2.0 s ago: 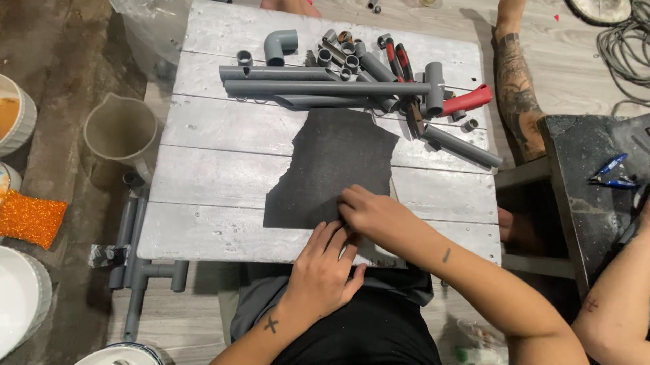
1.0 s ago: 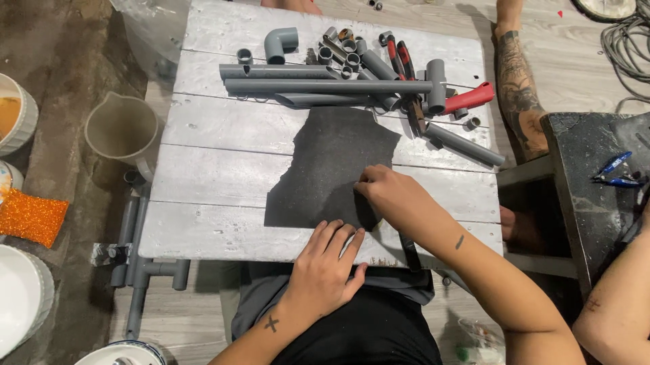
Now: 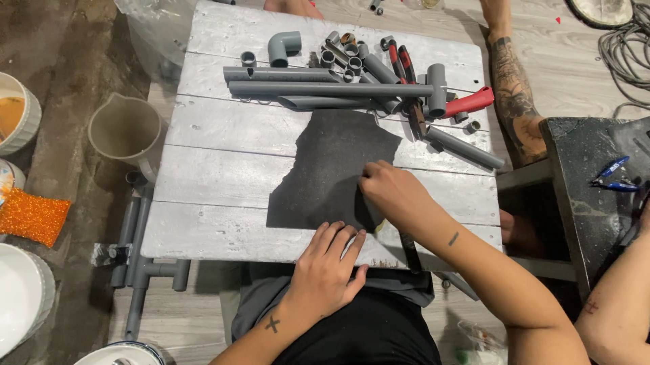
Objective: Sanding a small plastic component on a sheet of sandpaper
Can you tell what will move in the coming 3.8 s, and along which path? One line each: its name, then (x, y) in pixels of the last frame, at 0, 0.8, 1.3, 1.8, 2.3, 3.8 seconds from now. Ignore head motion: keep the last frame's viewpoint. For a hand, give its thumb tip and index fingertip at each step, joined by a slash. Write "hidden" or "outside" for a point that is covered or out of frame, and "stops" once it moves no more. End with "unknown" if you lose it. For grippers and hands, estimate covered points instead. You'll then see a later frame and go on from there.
small thin gray plastic ring: (357, 191) (355, 193) hidden hidden hidden (384, 125)
left hand: (365, 262)/(363, 233) (365, 263)/(363, 233) (363, 263)/(361, 241) (364, 259)/(359, 237) (365, 264)/(359, 238) (376, 141)/(382, 116)
right hand: (380, 192)/(374, 192) (388, 196)/(364, 182) (365, 219)/(363, 211) (360, 196)/(358, 199) (350, 207)/(350, 210) (385, 127)/(383, 127)

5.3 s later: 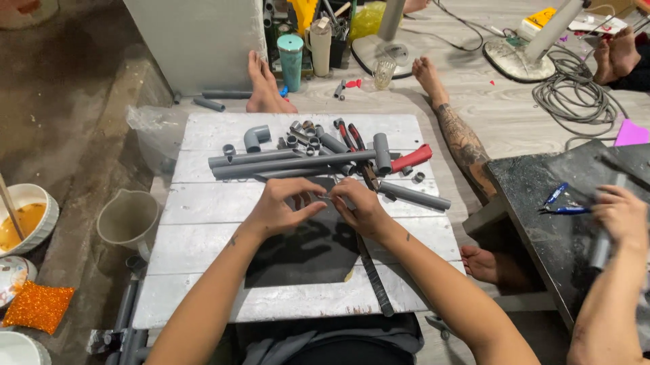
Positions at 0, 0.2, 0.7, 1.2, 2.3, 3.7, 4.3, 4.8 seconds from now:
small thin gray plastic ring: (328, 198) (328, 197) (326, 213) hidden hidden hidden (323, 194) (315, 200)
torn black sandpaper sheet: (305, 238) (305, 238) (305, 236) (304, 237) (320, 251) (304, 247) (306, 252) (306, 252)
left hand: (321, 200)/(325, 192) (320, 195)/(325, 194) (301, 180)/(295, 195) (307, 207)/(313, 200) (303, 207)/(305, 202) (307, 203)/(310, 198) (319, 197)/(320, 193) (314, 196)/(319, 192)
right hand: (333, 197)/(330, 197) (331, 198)/(332, 195) (326, 218)/(327, 213) (321, 232)/(321, 223) (319, 239)/(317, 234) (309, 242)/(313, 239) (325, 194)/(324, 194) (314, 207)/(320, 202)

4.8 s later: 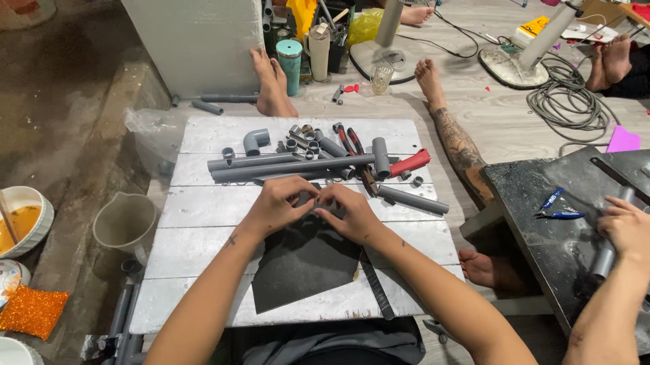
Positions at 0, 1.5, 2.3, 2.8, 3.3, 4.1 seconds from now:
small thin gray plastic ring: (316, 202) hidden hidden hidden hidden (315, 228)
left hand: (314, 198)/(319, 194) (311, 212)/(300, 213) (312, 211)/(298, 216) (312, 213)/(298, 217) (310, 212)/(303, 213) (309, 198)/(307, 210)
right hand: (315, 209)/(320, 204) (317, 248)/(314, 248) (317, 249)/(312, 246) (312, 258)/(313, 257) (315, 236)/(319, 231) (317, 230)/(318, 226)

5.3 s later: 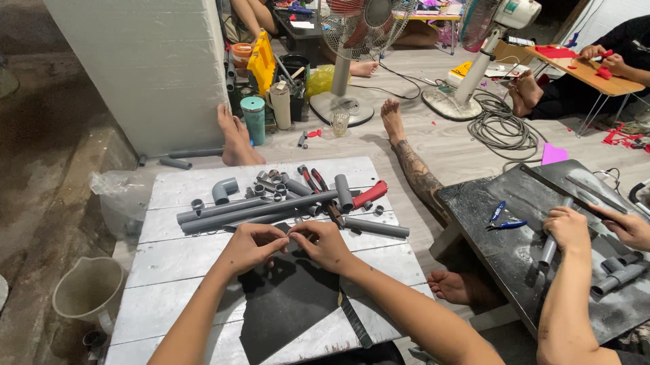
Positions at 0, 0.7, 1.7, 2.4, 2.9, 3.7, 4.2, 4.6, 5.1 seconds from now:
small thin gray plastic ring: (288, 234) (288, 239) (292, 234) hidden hidden (282, 272) hidden hidden hidden
left hand: (287, 245)/(290, 243) (287, 248)/(290, 247) (285, 242)/(291, 235) (266, 236)/(270, 239) (269, 241)/(273, 241) (276, 248)/(276, 242) (279, 241)/(273, 239) (281, 240)/(276, 237) (283, 240)/(279, 237)
right hand: (292, 232)/(290, 230) (292, 236)/(287, 233) (292, 237)/(291, 226) (277, 277)/(273, 274) (286, 271)/(284, 274) (288, 266)/(283, 268) (274, 285)/(273, 287) (277, 280)/(275, 282) (280, 296)/(277, 286)

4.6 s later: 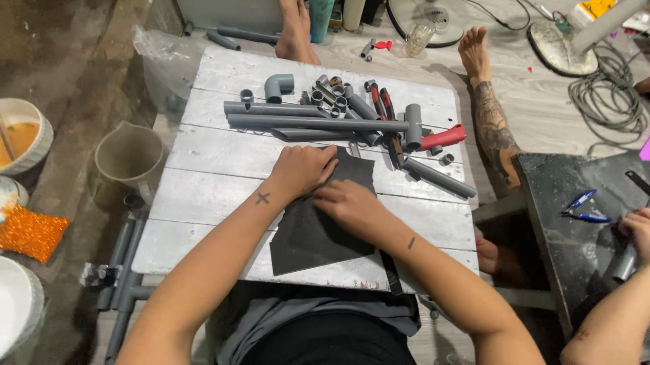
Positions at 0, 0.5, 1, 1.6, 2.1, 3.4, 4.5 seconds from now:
left hand: (333, 162)/(327, 157) (334, 163)/(330, 157) (334, 164)/(332, 159) (336, 165)/(336, 159) (335, 165)/(338, 157) (335, 163)/(339, 154) (333, 144)/(334, 151)
right hand: (322, 204)/(318, 205) (322, 221)/(320, 209) (318, 230)/(311, 211) (314, 249)/(303, 222) (307, 268)/(291, 239) (304, 271)/(289, 234) (300, 240)/(288, 200)

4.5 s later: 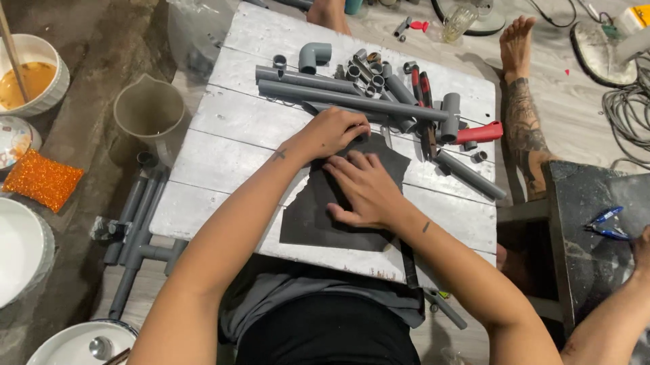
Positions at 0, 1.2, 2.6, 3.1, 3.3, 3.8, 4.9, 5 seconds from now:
left hand: (368, 123)/(367, 131) (366, 117)/(366, 132) (366, 96)/(373, 128) (368, 99)/(373, 129) (369, 101)/(374, 129) (369, 106)/(374, 128) (373, 107)/(373, 129) (374, 117)/(366, 133)
right hand: (324, 219)/(317, 176) (319, 224)/(311, 184) (324, 203)/(320, 167) (313, 249)/(299, 214) (313, 247)/(298, 214) (324, 200)/(318, 169) (330, 202)/(324, 173) (320, 225)/(310, 193)

